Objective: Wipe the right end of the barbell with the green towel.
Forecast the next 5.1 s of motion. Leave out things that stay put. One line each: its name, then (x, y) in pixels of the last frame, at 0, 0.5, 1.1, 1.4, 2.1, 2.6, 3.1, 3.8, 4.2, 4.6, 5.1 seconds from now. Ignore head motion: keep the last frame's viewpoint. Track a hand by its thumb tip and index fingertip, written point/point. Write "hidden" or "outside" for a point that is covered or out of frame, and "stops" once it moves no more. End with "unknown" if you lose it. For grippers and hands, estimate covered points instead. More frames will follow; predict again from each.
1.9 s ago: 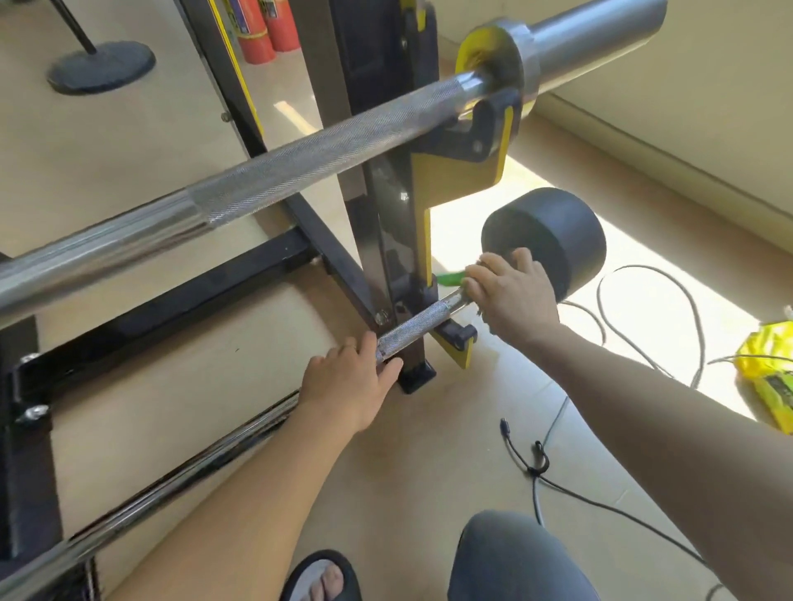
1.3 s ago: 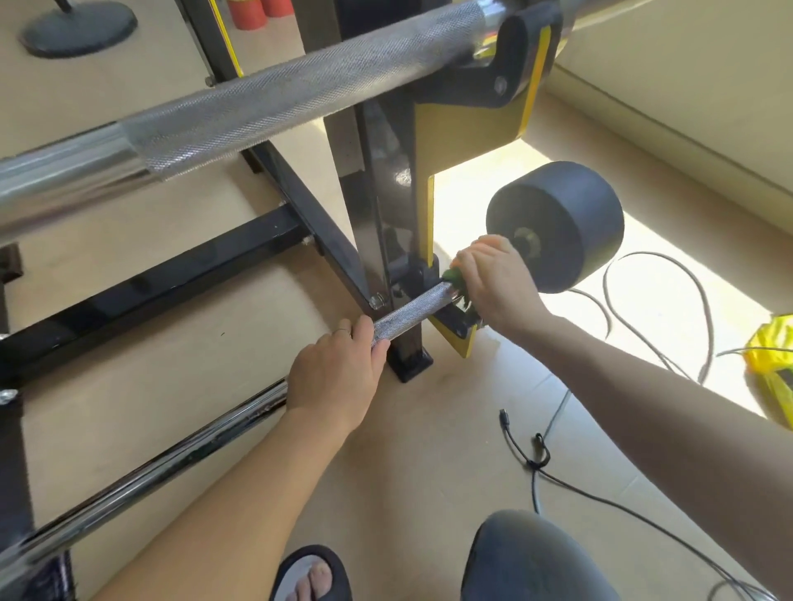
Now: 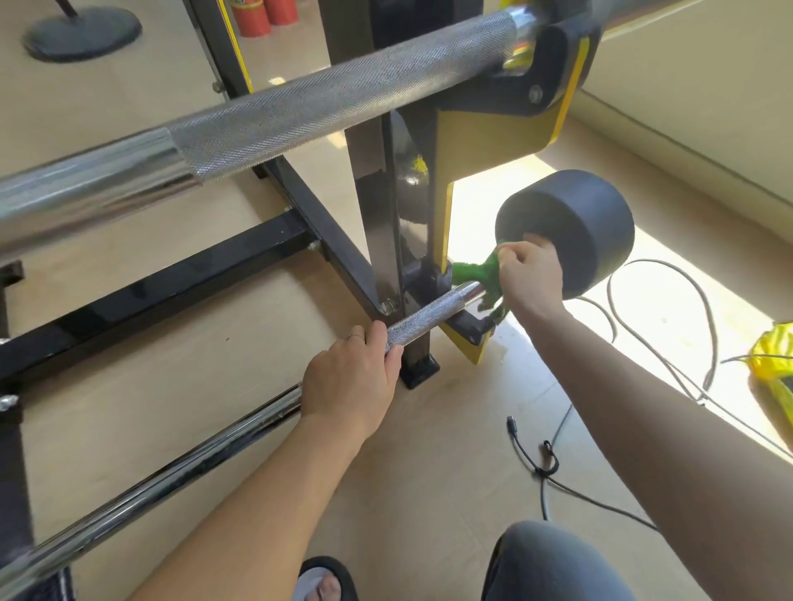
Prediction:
green towel: (483, 278) (495, 273) (499, 254) (491, 267) (455, 293) (376, 345) (401, 328) (434, 300) (443, 310) (405, 340) (292, 418)
left hand: (397, 340)/(378, 338) (395, 339)/(376, 340) (394, 339)/(374, 342) (396, 340)/(377, 342) (396, 344)/(377, 345) (354, 324)/(337, 312) (408, 345)/(384, 327) (428, 323)/(429, 305) (444, 332)/(418, 306) (412, 331)/(376, 336) (295, 414)/(262, 403)
right hand: (515, 251)/(502, 264) (497, 247)/(521, 275) (497, 238)/(491, 242) (464, 254)/(461, 277) (443, 354)/(443, 333) (375, 411)/(351, 329) (494, 287)/(473, 304) (490, 304)/(473, 308) (486, 303)/(475, 307) (490, 302)/(477, 309) (486, 293)/(485, 291)

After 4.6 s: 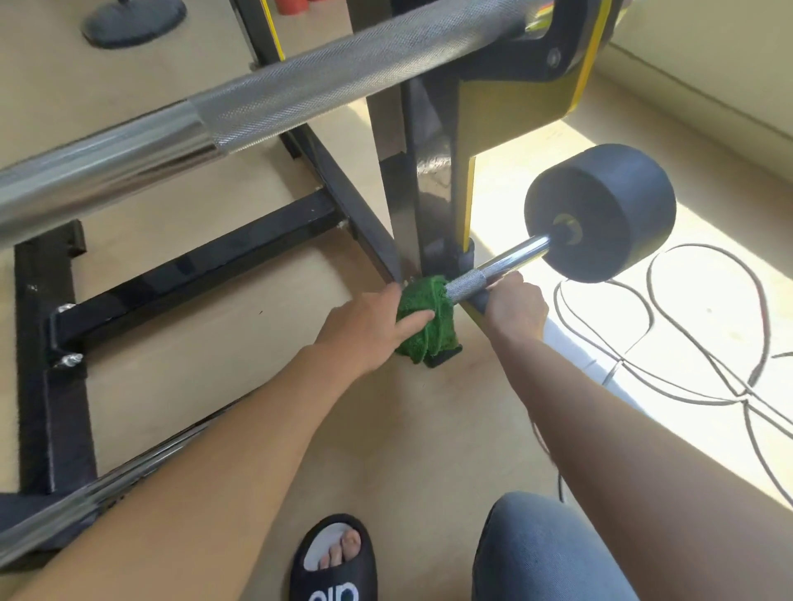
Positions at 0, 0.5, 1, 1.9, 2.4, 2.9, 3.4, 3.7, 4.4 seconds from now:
green towel: (425, 317) (315, 386) (345, 363) (337, 360) (336, 351) (282, 392) (140, 475) (149, 472) (71, 526)
left hand: (432, 308)/(396, 313) (317, 381)/(288, 371) (358, 372)/(332, 347) (333, 374)/(309, 350) (320, 383)/(306, 365) (276, 403)/(249, 386) (137, 490)/(99, 468) (148, 480)/(118, 461) (104, 548)/(72, 442)
right hand: (515, 283)/(501, 290) (510, 273)/(510, 272) (340, 299)/(357, 328) (347, 316)/(343, 308) (344, 316)/(350, 303) (351, 305)/(369, 319) (142, 440)/(169, 437) (149, 428)/(169, 422) (45, 493)/(80, 461)

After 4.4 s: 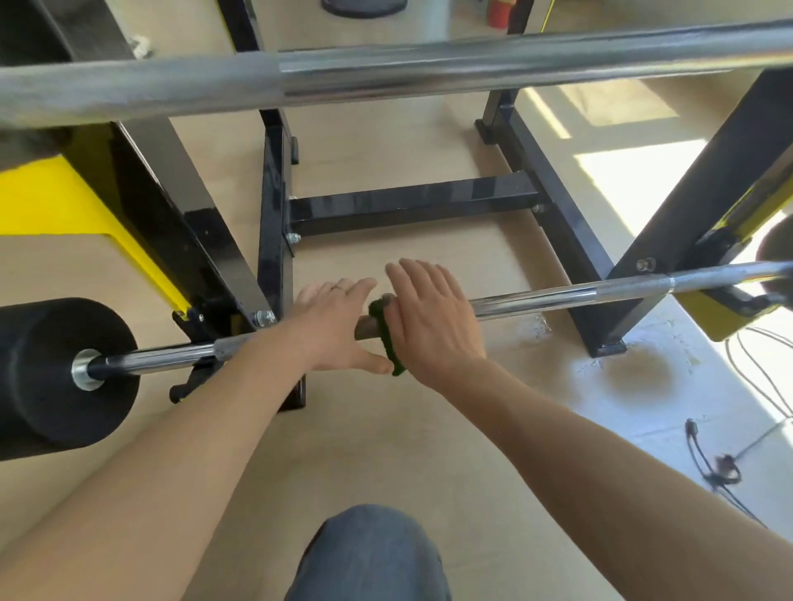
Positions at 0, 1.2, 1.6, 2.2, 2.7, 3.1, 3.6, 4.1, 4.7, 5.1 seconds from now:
green towel: (387, 332) (425, 339) (521, 330) (404, 343) (408, 312) (376, 360) (350, 294) (348, 350) (344, 370) (326, 300)
left hand: (397, 360)/(376, 278) (355, 332)/(338, 332) (360, 336)/(338, 332) (313, 339)/(294, 334) (318, 334)/(297, 333) (317, 337)/(300, 328) (294, 332)/(300, 332) (306, 337)/(299, 330) (269, 348)/(279, 329) (251, 345)/(254, 333)
right hand: (394, 296)/(397, 289) (418, 297)/(435, 314) (526, 274)/(534, 298) (357, 325)/(379, 330) (334, 314)/(351, 326) (324, 309)/(337, 323) (303, 335)/(321, 338) (304, 305)/(313, 326) (285, 307)/(297, 321) (285, 347)/(295, 321)

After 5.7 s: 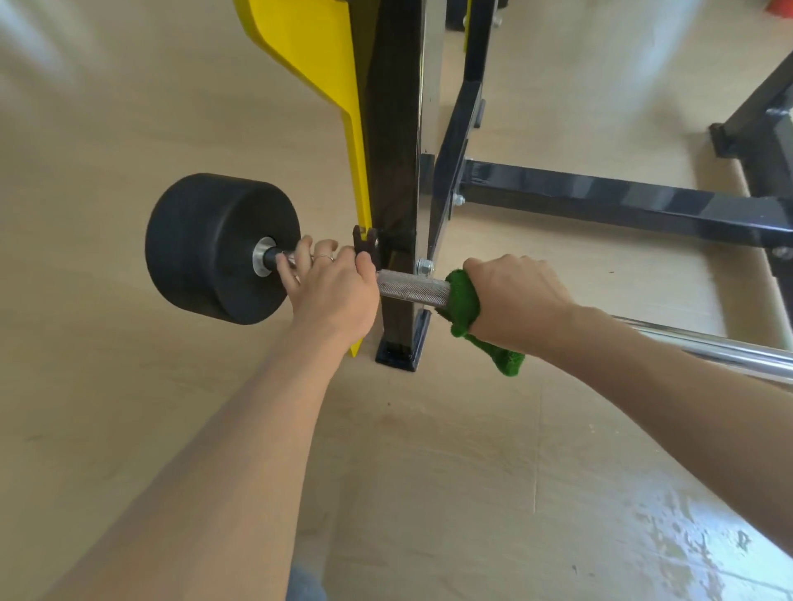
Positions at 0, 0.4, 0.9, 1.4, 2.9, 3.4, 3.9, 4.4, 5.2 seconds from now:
green towel: (468, 310) (424, 299) (426, 296) (395, 294) (296, 292) (311, 262) (361, 270) (283, 270) (272, 265)
left hand: (356, 251)/(351, 261) (348, 246)/(351, 256) (349, 235)/(351, 230) (344, 235)/(337, 210) (209, 227)/(169, 201) stops
right hand: (464, 311)/(473, 289) (428, 302)/(438, 273) (460, 325)/(445, 272) (415, 303)/(403, 260) (272, 310)/(284, 243) (282, 301)/(303, 298) (293, 268)/(286, 232) (314, 278)/(308, 242) (295, 276)/(299, 248)

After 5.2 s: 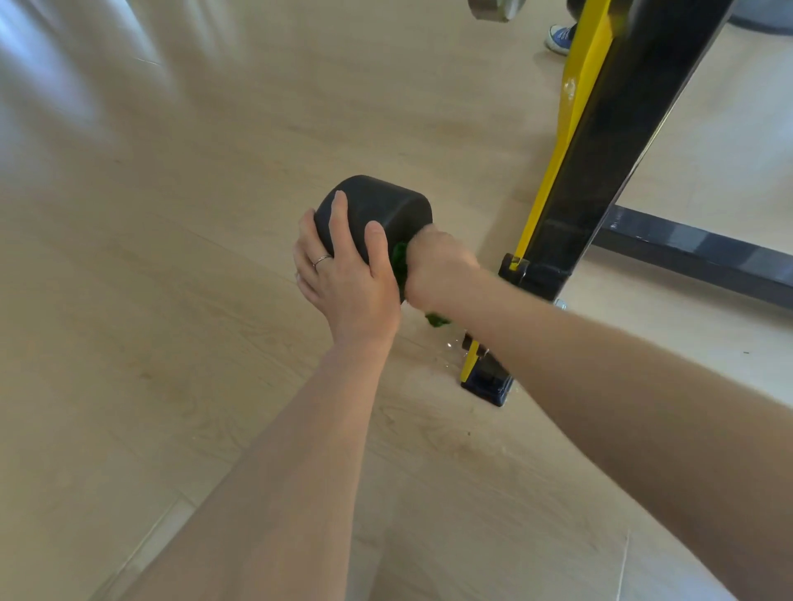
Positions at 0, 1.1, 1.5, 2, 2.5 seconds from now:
green towel: (404, 273) (534, 273) (517, 337) (520, 378) (511, 360)
left hand: (369, 226)/(340, 198) (471, 221)/(485, 246) (507, 264)/(512, 295) (525, 315)/(510, 330) (477, 295)/(469, 272)
right hand: (425, 287)/(431, 261) (509, 283)/(468, 263) (542, 304)/(495, 292) (538, 349)/(502, 338) (526, 318)/(531, 341)

